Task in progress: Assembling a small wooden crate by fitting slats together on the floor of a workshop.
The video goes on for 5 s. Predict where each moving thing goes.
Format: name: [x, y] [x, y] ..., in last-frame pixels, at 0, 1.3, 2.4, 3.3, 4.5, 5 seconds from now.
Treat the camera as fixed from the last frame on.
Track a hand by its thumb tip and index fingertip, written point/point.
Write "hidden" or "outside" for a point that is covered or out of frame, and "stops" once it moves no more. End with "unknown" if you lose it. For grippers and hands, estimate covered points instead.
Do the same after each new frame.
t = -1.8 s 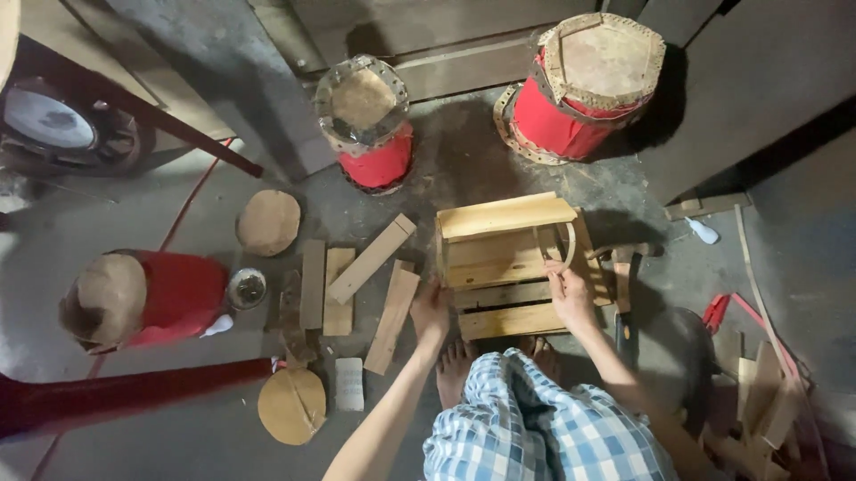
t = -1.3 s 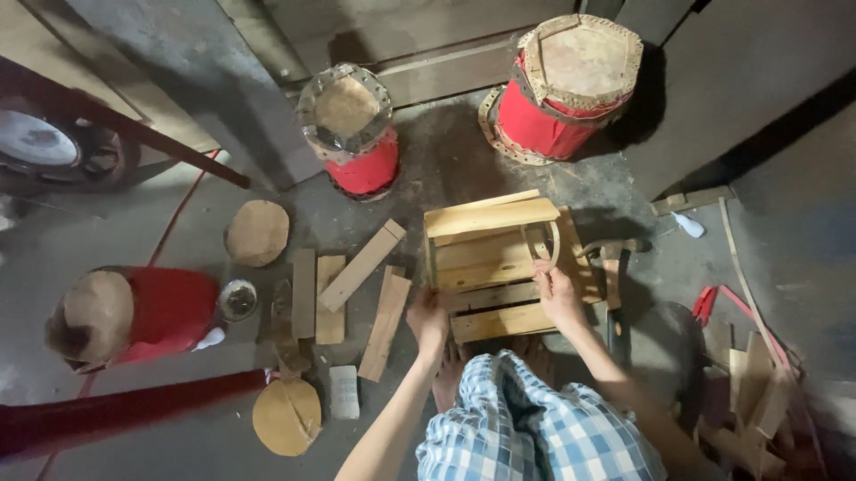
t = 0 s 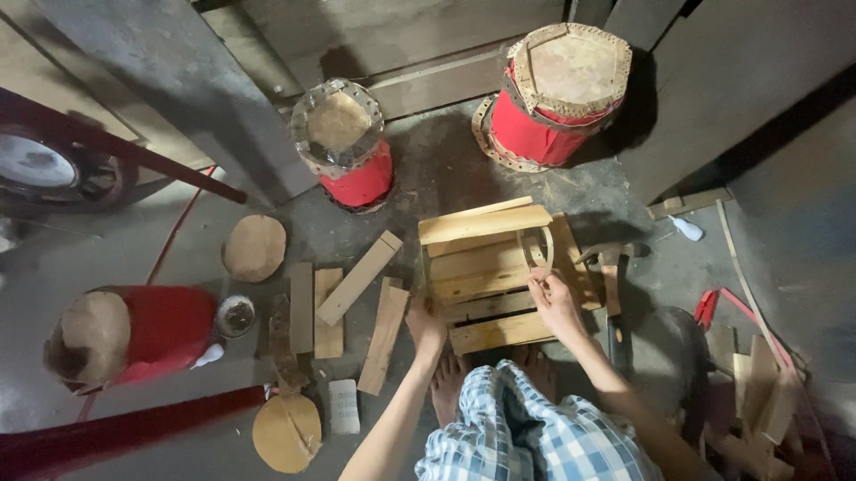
curved wooden slat frame with hoop ends: [486, 249] [453, 204] [461, 203] stops
golden-brown wooden slat: [576, 261] [576, 261] [578, 247] [469, 245] stops
left hand: [431, 301]/[435, 298] [411, 244]/[412, 255] [428, 234]/[417, 233] [428, 267]/[430, 263] [419, 247]/[415, 235] [421, 247]/[417, 235]
right hand: [526, 282]/[529, 282] [509, 217]/[504, 219] [562, 243]/[591, 230] [520, 228]/[534, 226] [516, 233]/[520, 221] [515, 233]/[518, 219]

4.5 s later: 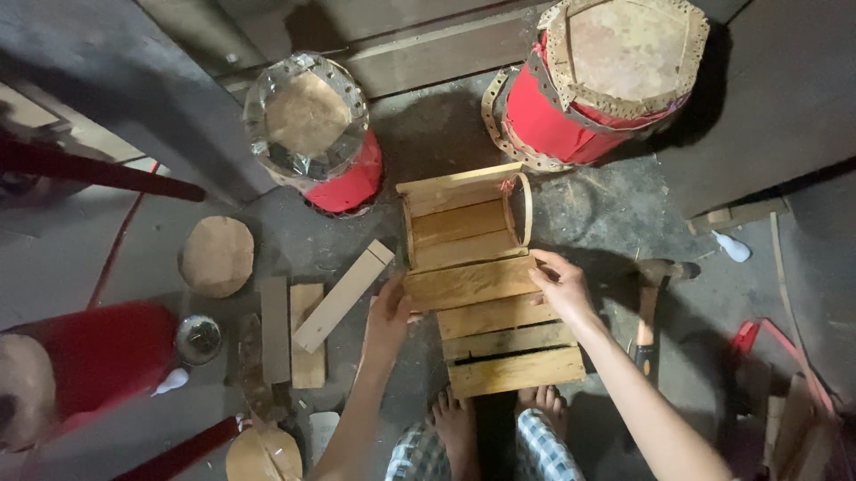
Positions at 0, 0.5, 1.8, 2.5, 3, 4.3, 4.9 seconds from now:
golden-brown wooden slat: [471, 283] [471, 283] [470, 285] [495, 331] [494, 334] [495, 354] [491, 337]
pale brown wooden slat: [373, 370] [373, 370] [373, 370] [373, 370] [368, 362] [469, 335] [474, 328]
left hand: [411, 295]/[406, 273] [413, 292]/[408, 272] [409, 298]/[407, 280] [396, 365]/[379, 334] [383, 364]/[353, 339] [501, 383]/[479, 318] [522, 375]/[480, 308]
right hand: [532, 271]/[536, 252] [531, 273]/[535, 251] [529, 279]/[536, 251] [495, 353]/[490, 329] [498, 354]/[491, 323] [475, 368]/[476, 301] [451, 346]/[467, 286]

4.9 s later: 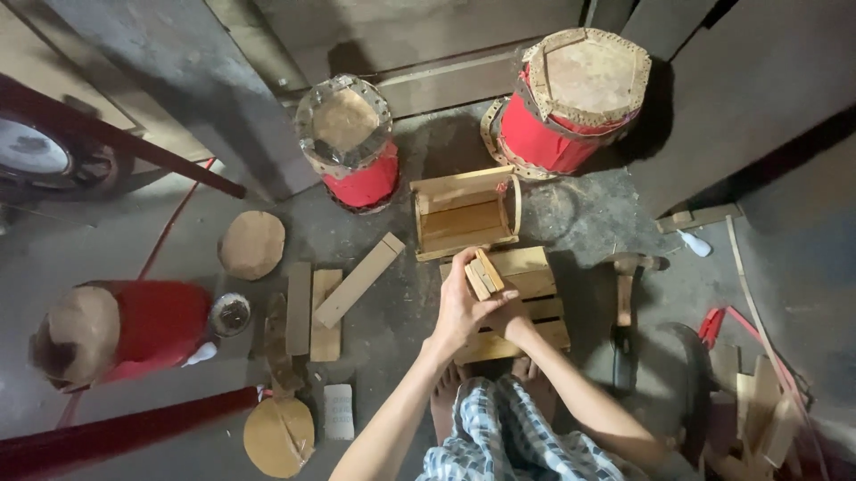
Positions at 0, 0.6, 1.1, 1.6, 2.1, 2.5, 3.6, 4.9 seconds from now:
curved wooden slat frame with hoop ends: [464, 212] [464, 212] [464, 212] [464, 212] [464, 212] [464, 212] [466, 212] [499, 258]
golden-brown wooden slat: [490, 273] [491, 285] [491, 298] [484, 296] [426, 281] [380, 320] hidden [395, 306]
pale brown wooden slat: [476, 281] [479, 294] [478, 307] [472, 305] [411, 283] [363, 316] [371, 312] [371, 312]
left hand: [513, 300]/[481, 247] [510, 297]/[479, 255] [510, 315]/[484, 260] [509, 312]/[485, 265] [457, 300]/[407, 264] [390, 307]/[363, 313] [430, 177]/[412, 184] [433, 261]/[430, 250]
right hand: [456, 299]/[470, 251] [484, 281]/[475, 270] [467, 310]/[477, 285] [470, 314]/[474, 303] [420, 329]/[428, 310] [453, 277]/[460, 270] [498, 189]/[517, 151] [570, 265]/[575, 231]

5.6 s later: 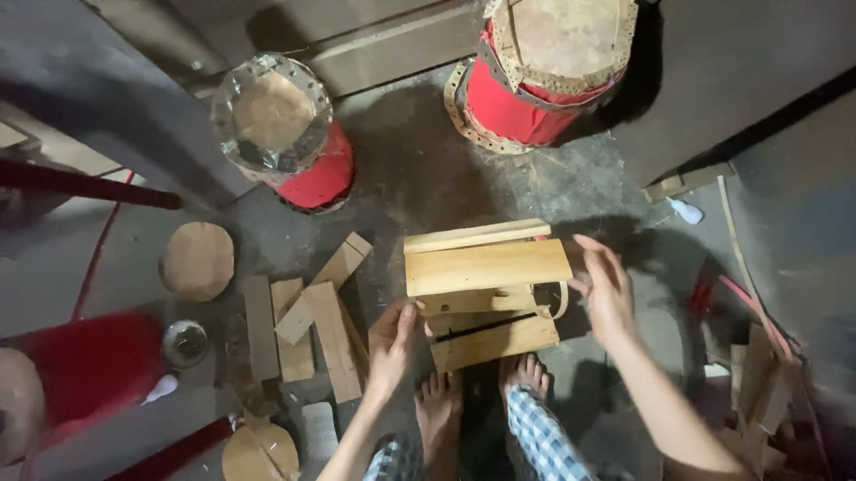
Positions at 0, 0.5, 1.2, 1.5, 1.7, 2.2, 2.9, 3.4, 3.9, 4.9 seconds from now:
curved wooden slat frame with hoop ends: [486, 271] [488, 268] [481, 259] [478, 259] [481, 237] [465, 187] [465, 186] [467, 195] [464, 193] [460, 186]
small slatted wooden crate: [491, 327] [491, 327] [491, 327] [486, 322] [485, 298] [471, 248] [474, 258] stops
pale brown wooden slat: [334, 342] [334, 342] [334, 342] [334, 342] [334, 342] [334, 342] [334, 342] [334, 342] [326, 333] [467, 239]
left hand: [411, 311]/[426, 308] [415, 312]/[431, 312] [415, 323]/[410, 312] [487, 364]/[508, 344] [489, 331]/[511, 313] [478, 289]/[498, 270] [422, 254]/[406, 228] [368, 296]/[357, 267] [347, 336]/[307, 325] [450, 255]/[457, 235]
right hand: [593, 253]/[580, 238] [540, 236]/[537, 238] [536, 229]/[541, 232] [532, 229]/[537, 231] [533, 211]/[539, 214] [512, 150]/[523, 154] [513, 151]/[526, 156] [515, 166]/[525, 172] [517, 166]/[526, 171] [516, 152]/[524, 158]

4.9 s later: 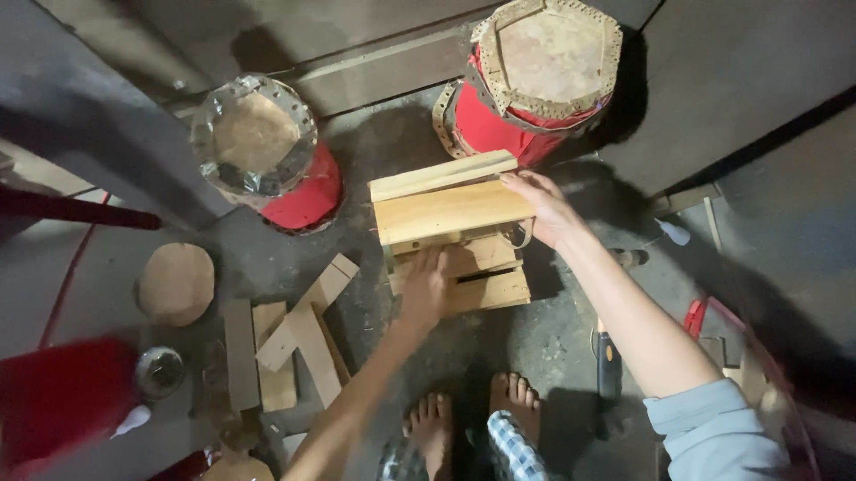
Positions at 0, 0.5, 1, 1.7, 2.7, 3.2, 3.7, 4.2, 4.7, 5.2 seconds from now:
pale brown wooden slat: [457, 261] [455, 257] [451, 260] [440, 261] [448, 257] stops
left hand: [439, 276]/[446, 256] [448, 275]/[446, 257] [446, 292]/[448, 274] [386, 276]/[378, 264] [389, 275]/[382, 258] [393, 270]/[384, 255] stops

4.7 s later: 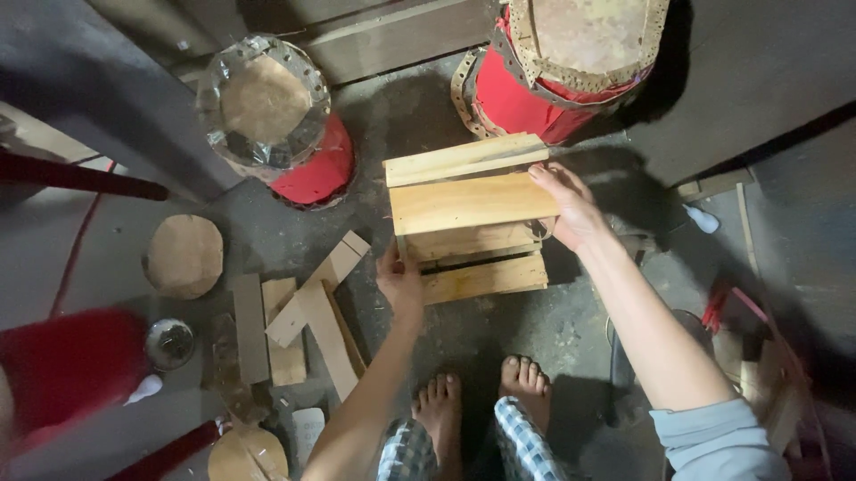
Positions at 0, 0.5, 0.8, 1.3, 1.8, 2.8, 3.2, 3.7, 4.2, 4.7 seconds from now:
long pale slat with a marked line: [318, 289] [318, 289] [318, 289] [318, 289] [318, 289] [318, 289] [317, 287] [282, 270] [388, 310] [481, 277]
left hand: [408, 254]/[396, 235] [406, 252]/[396, 233] [407, 254]/[396, 238] [408, 252]/[397, 238] [409, 253]/[398, 236] [410, 259]/[395, 239] [343, 271]/[320, 250] [301, 275]/[266, 258] [417, 326]/[431, 293] [504, 293]/[515, 266]

